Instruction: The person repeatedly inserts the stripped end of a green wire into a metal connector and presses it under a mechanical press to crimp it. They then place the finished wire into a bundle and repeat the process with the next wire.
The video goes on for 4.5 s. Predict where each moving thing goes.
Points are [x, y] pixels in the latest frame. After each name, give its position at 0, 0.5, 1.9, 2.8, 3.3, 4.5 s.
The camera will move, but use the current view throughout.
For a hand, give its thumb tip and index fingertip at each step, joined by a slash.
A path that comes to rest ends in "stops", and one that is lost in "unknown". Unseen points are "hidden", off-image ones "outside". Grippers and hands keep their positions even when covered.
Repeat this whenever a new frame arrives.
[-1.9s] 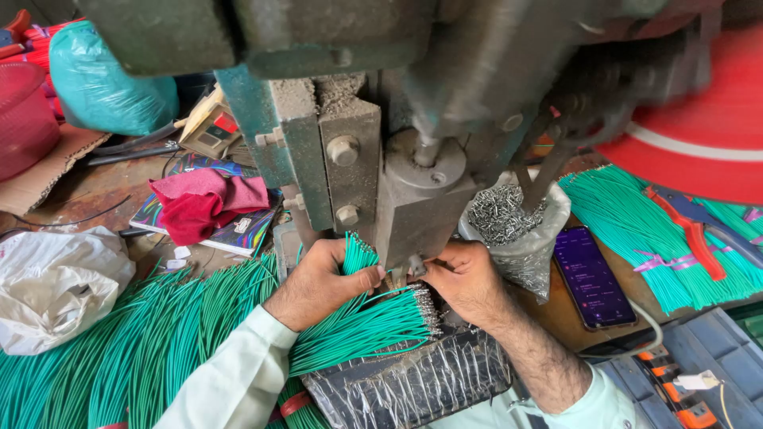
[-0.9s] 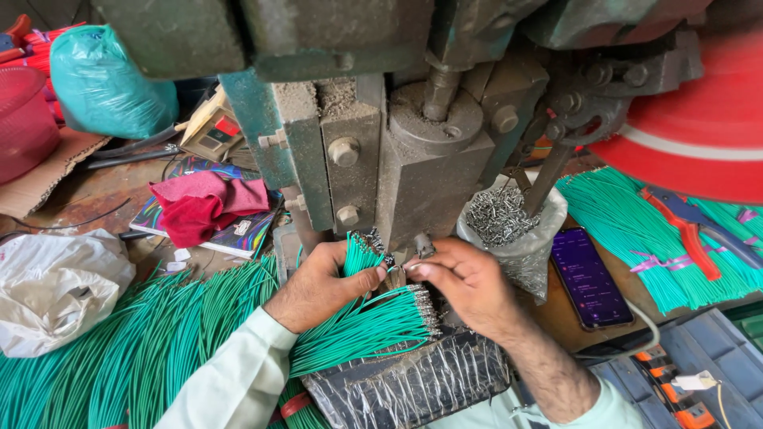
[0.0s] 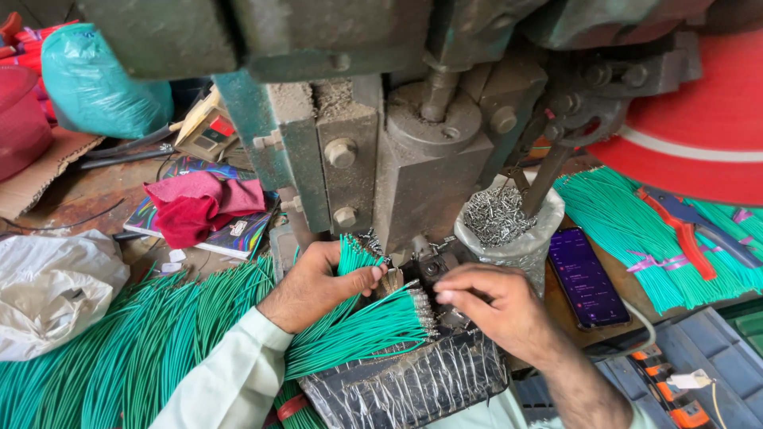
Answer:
right hand: [446, 296]/[440, 289] [430, 268]/[418, 265] [443, 314]/[438, 305] [407, 268]/[404, 267] [458, 295]/[446, 287] [411, 268]/[403, 264]

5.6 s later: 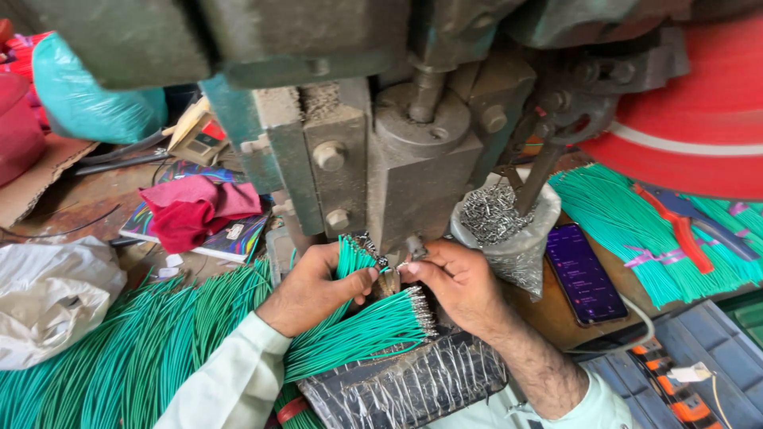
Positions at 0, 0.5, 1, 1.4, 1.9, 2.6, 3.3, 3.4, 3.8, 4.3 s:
left hand: [372, 275]/[368, 285] [375, 276]/[369, 285] [376, 280]/[377, 284] [375, 277]/[377, 277] [375, 277]/[376, 279] [384, 289]/[384, 279] [379, 283]/[377, 287] [380, 284]/[377, 286] [378, 281]/[373, 284] [376, 277]/[374, 283]
right hand: [411, 267]/[405, 267] [407, 270]/[400, 263] [470, 328]/[467, 319] [423, 269]/[413, 261] [406, 269]/[400, 264] [492, 238]/[488, 226] [463, 314]/[455, 309] [464, 306]/[459, 301] [439, 265]/[436, 258] [407, 271]/[404, 270]

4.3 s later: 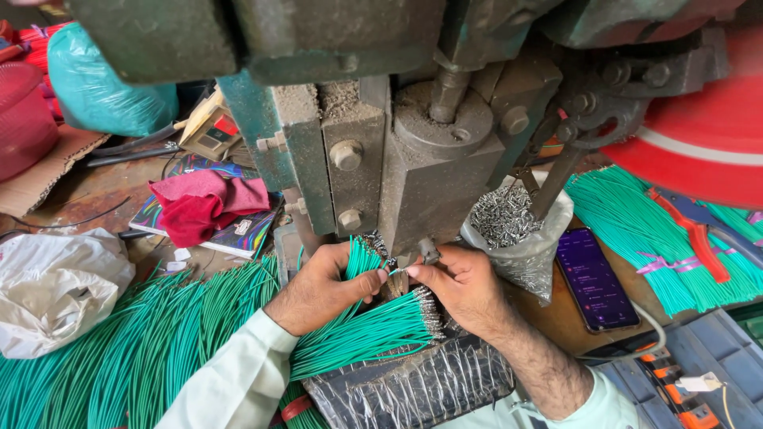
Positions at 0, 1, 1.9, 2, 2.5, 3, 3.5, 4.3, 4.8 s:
left hand: [383, 277]/[381, 283] [387, 284]/[383, 287] [380, 278]/[378, 283] [381, 277]/[375, 284] [387, 286]/[382, 287] [385, 280]/[383, 281] [384, 282]/[381, 287] [392, 294]/[388, 281] [385, 280]/[381, 282]
right hand: [414, 272]/[411, 271] [463, 297]/[457, 284] [413, 271]/[407, 266] [414, 269]/[408, 264] [457, 295]/[450, 289] [439, 269]/[428, 267] [415, 274]/[411, 269] [475, 296]/[467, 285] [459, 281]/[451, 271]

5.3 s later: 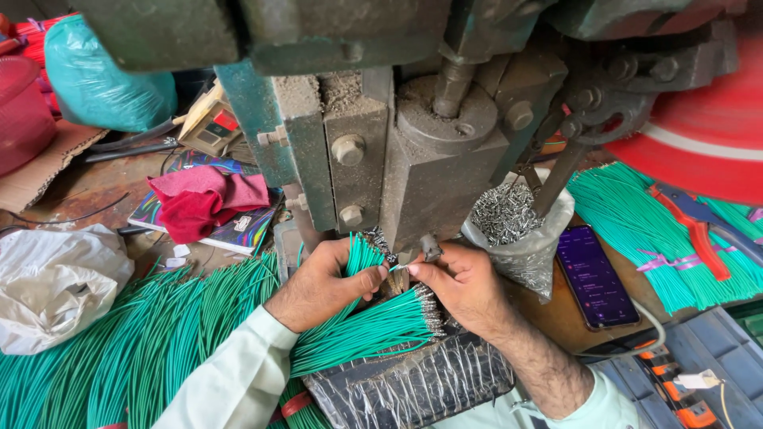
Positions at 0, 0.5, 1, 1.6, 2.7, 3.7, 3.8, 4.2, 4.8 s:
right hand: [415, 270]/[412, 268] [421, 281]/[412, 271] [463, 299]/[468, 298] [417, 268]/[412, 267] [463, 281]/[451, 272] [417, 272]/[411, 268] [426, 286]/[418, 281] [471, 309]/[470, 303] [428, 269]/[418, 262]

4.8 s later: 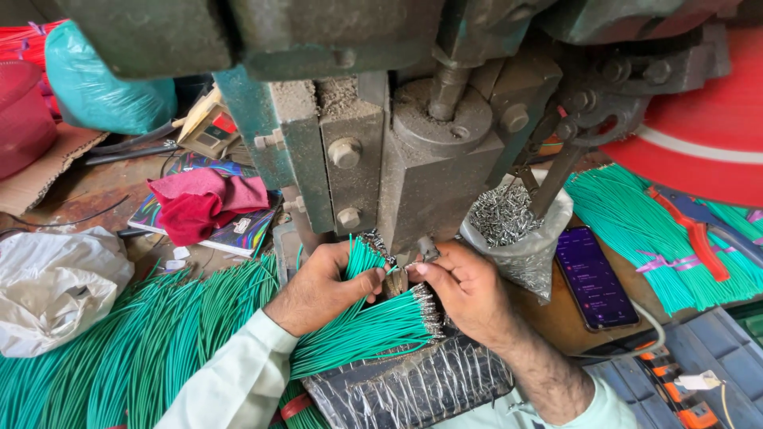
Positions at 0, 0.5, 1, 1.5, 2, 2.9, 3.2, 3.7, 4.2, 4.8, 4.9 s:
left hand: [380, 275]/[379, 282] [378, 276]/[375, 284] [388, 289]/[383, 282] [383, 280]/[383, 281] [382, 275]/[380, 279] [386, 283]/[382, 285] [386, 280]/[381, 283] [379, 275]/[376, 282] [389, 294]/[385, 280] [383, 277]/[380, 281] [383, 276]/[379, 281]
right hand: [425, 270]/[415, 263] [413, 270]/[409, 263] [448, 315]/[445, 302] [448, 268]/[443, 263] [412, 269]/[410, 265] [468, 287]/[460, 279] [444, 267]/[435, 259] [413, 270]/[414, 271] [443, 287]/[433, 281] [428, 271]/[419, 259] [422, 269]/[412, 259]

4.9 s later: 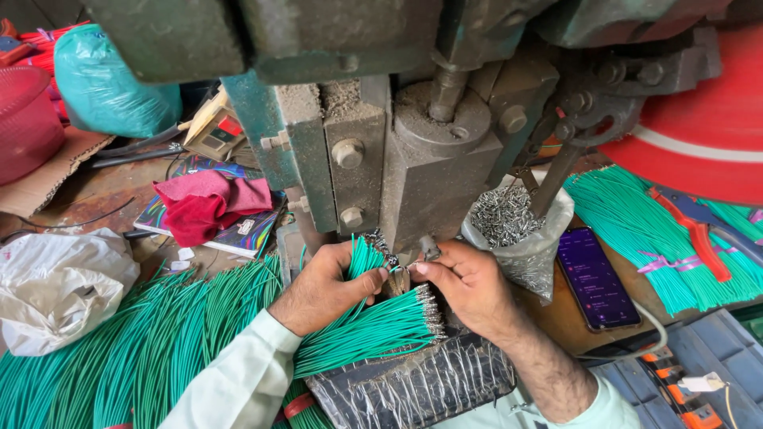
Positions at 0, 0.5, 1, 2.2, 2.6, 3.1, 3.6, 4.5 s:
right hand: [423, 269]/[414, 260] [416, 272]/[412, 268] [455, 295]/[452, 293] [418, 279]/[411, 272] [482, 315]/[480, 306] [421, 267]/[414, 262] [417, 271]/[413, 266] [506, 244]/[498, 233]

